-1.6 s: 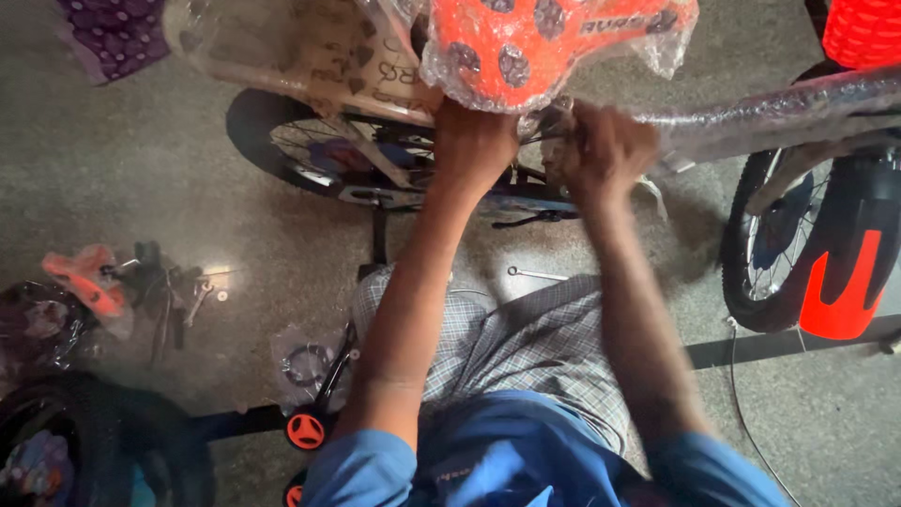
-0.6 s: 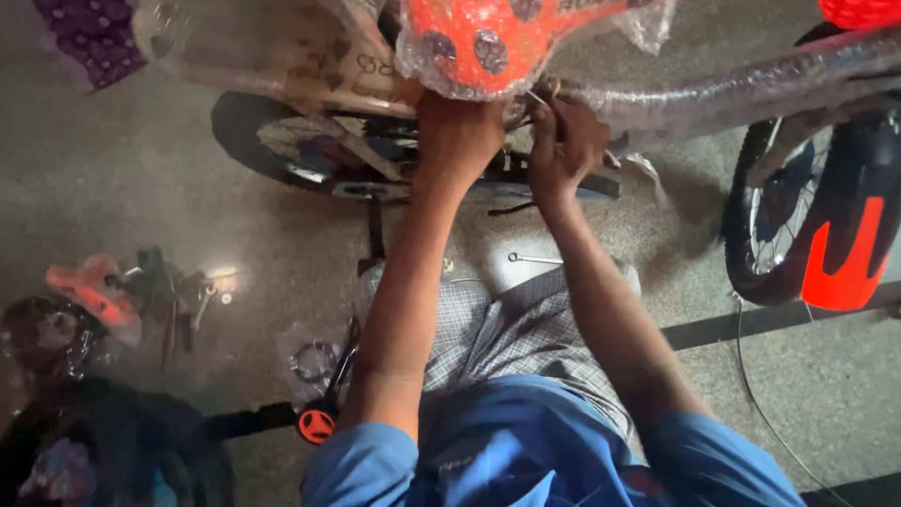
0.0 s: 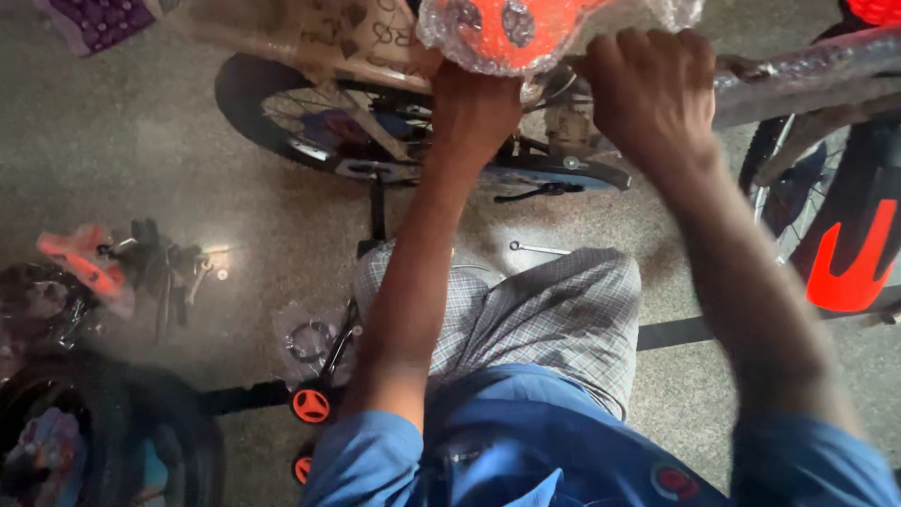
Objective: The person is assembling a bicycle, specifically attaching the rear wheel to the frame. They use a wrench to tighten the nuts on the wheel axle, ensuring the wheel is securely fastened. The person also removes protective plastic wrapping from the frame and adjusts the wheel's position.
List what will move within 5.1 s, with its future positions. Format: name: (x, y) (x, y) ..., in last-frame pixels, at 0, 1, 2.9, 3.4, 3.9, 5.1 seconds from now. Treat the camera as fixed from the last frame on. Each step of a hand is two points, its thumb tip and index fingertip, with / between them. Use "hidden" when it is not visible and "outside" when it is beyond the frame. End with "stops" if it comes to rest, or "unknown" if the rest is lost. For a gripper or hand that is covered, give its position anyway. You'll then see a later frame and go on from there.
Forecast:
long offset ring wrench: (655, 68) (575, 114) (600, 124) (655, 81) (653, 95) (645, 80)
right hand: (591, 67)/(610, 74) (559, 86)/(558, 85) (577, 97)/(574, 91) (590, 70)/(597, 73) (591, 86)/(599, 97) (597, 70)/(580, 66)

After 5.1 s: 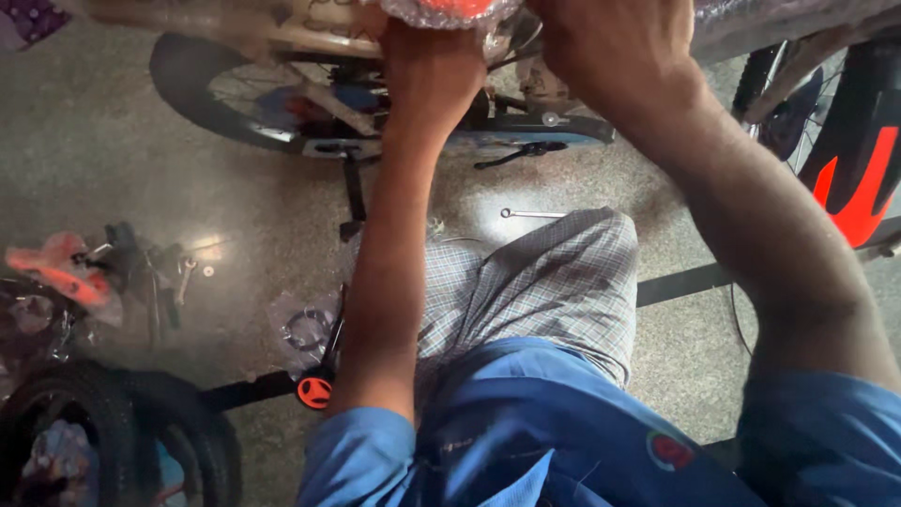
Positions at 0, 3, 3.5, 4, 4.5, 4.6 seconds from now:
long offset ring wrench: (619, 11) hidden (560, 65) outside (602, 97) (612, 93)
left hand: (468, 30)/(467, 23) (472, 30)/(478, 20) (484, 36)/(484, 18) (478, 36)/(478, 23) (492, 52)/(492, 20) (491, 49)/(490, 19)

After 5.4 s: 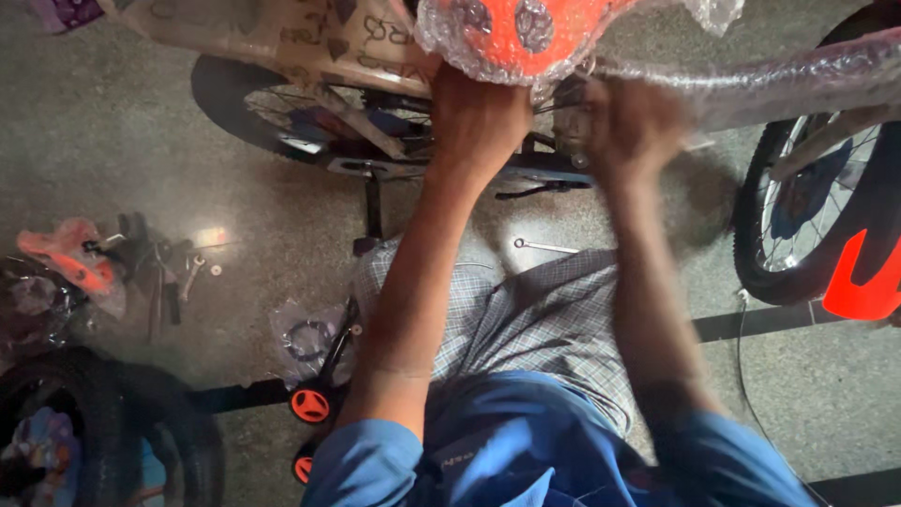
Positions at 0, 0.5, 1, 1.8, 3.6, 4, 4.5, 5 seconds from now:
long offset ring wrench: (633, 110) (677, 61) (582, 113) (577, 118) hidden (690, 110) (651, 105) (680, 62)
right hand: (589, 79)/(603, 101) (604, 64)/(636, 83) (565, 96)/(566, 99) (561, 92)/(565, 100) unknown

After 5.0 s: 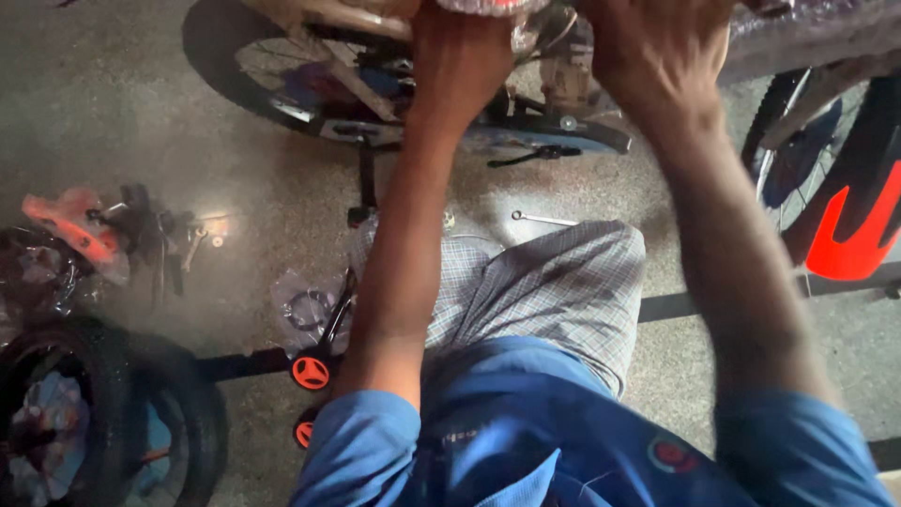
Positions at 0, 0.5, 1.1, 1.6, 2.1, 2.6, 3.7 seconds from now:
long offset ring wrench: (669, 7) (629, 40) outside (627, 67) outside (589, 71) outside
left hand: (499, 21)/(503, 20) (522, 17)/(515, 16) (496, 24)/(499, 19) (509, 43)/outside (518, 14)/outside (522, 33)/(520, 19) (516, 28)/(526, 9)
right hand: (637, 4)/outside (583, 21)/(590, 24) (578, 8)/outside (593, 31)/(595, 34) outside (563, 55)/(562, 56) (618, 6)/(632, 2)

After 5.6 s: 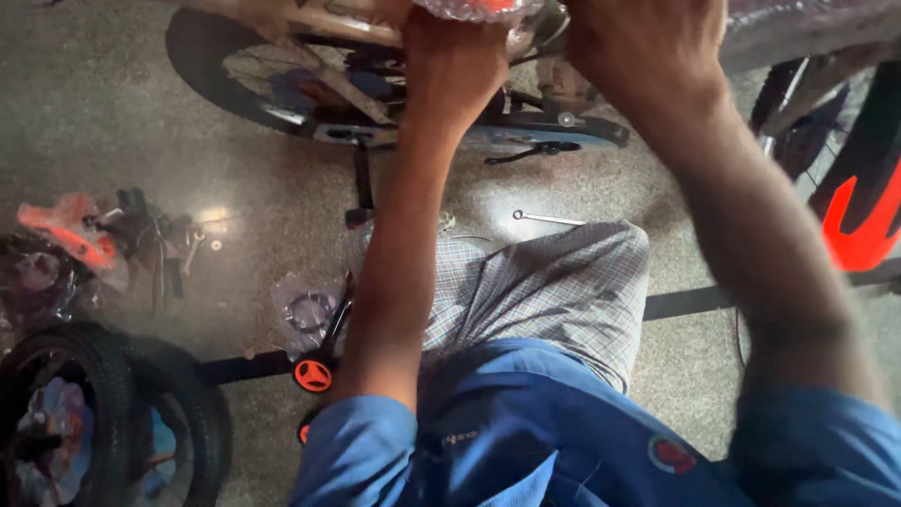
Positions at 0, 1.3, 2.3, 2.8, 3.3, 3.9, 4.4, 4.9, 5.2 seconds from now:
long offset ring wrench: (648, 4) (594, 62) (629, 53) (640, 34) (620, 31) (628, 43) (650, 19) (654, 3) (587, 49)
left hand: (490, 29)/(489, 33) (507, 16)/(497, 0) (504, 17)/(502, 3) (505, 27)/(495, 32) (501, 19)/outside (509, 24)/(507, 8) (501, 16)/(490, 18) (495, 21)/(500, 5) (501, 17)/(501, 6)
right hand: (608, 10)/(609, 9) (561, 38)/(567, 45) (574, 22)/(578, 18) (579, 6)/(588, 17) (571, 17)/(578, 17) (604, 16)/(600, 31) (596, 5)/(594, 16) (591, 5)/outside (562, 33)/(569, 30)

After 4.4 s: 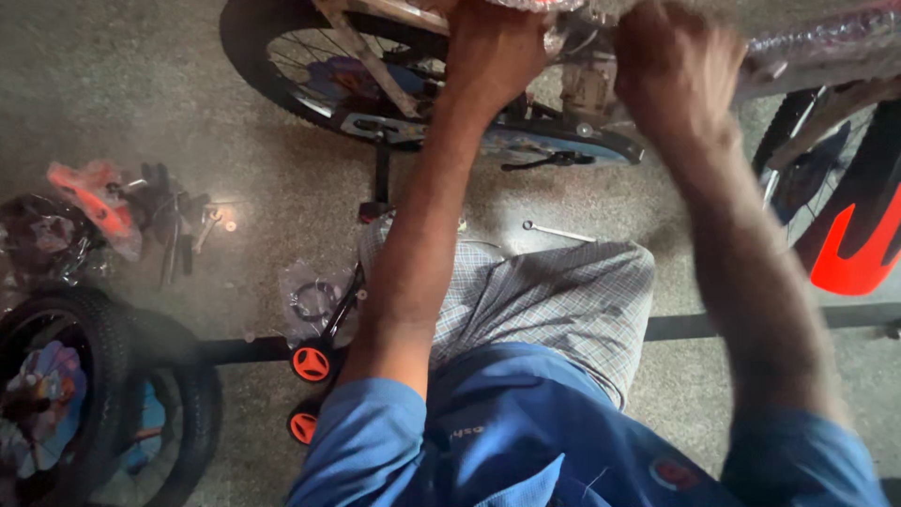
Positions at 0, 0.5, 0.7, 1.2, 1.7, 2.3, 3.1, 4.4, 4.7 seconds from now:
long offset ring wrench: (684, 42) (692, 26) (622, 64) (622, 71) (623, 77) (616, 73) (680, 18) (692, 40) (618, 88)
left hand: (543, 26)/(532, 27) (540, 28)/(546, 14) (544, 26)/(546, 15) (536, 39)/(542, 33) (543, 43)/(541, 32) (553, 33)/(541, 33) (545, 32)/(538, 29) stops
right hand: (635, 24)/(632, 34) (632, 22)/(646, 3) (601, 46)/(607, 45) unknown

